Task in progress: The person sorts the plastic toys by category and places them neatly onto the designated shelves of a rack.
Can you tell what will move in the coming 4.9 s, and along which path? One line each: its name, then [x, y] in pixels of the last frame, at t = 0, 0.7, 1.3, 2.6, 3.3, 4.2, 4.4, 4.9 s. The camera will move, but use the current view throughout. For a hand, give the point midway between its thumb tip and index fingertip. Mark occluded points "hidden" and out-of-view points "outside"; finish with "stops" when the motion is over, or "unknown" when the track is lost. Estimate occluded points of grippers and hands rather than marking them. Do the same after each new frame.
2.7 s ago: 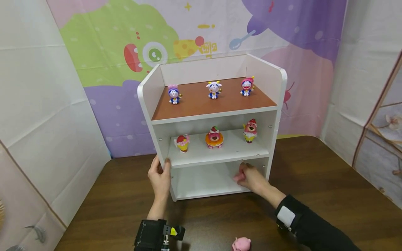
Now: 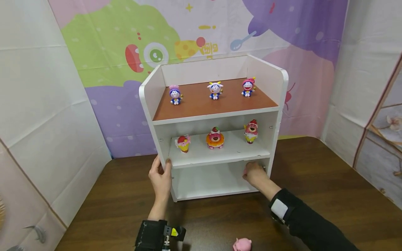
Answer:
left hand: [167, 154] [167, 154] [167, 154] [167, 154] [167, 154] [167, 154] [167, 159] [217, 192]
right hand: [241, 173] [241, 170] [240, 170] [263, 156] [261, 153] stops

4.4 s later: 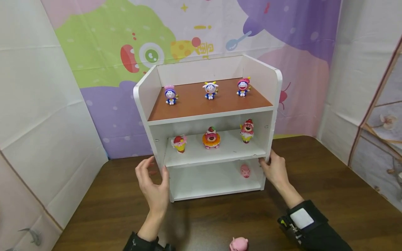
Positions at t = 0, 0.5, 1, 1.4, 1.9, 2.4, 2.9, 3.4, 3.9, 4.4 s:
small pink pig toy: [239, 245] [239, 245] [239, 245] [241, 245] [240, 244] [219, 199] [211, 184] stops
left hand: [162, 160] [213, 192] [235, 228] [241, 237] [237, 238] [218, 197] [211, 183] stops

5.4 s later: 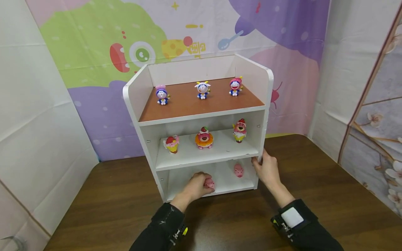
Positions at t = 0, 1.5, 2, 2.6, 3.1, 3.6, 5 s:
small pink pig toy: [209, 183] [214, 175] stops
left hand: [211, 182] [214, 173] [213, 171] [213, 175] [222, 198] [213, 230] [201, 247]

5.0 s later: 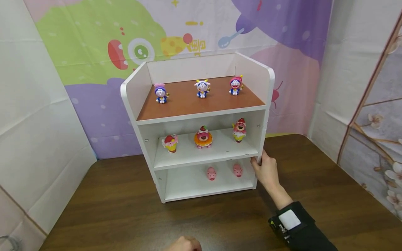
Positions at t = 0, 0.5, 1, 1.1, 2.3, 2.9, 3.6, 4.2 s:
small pink pig toy: hidden [196, 219] [192, 194] [191, 189] [190, 185] stops
left hand: [199, 247] [197, 215] [194, 192] [193, 188] [189, 182] stops

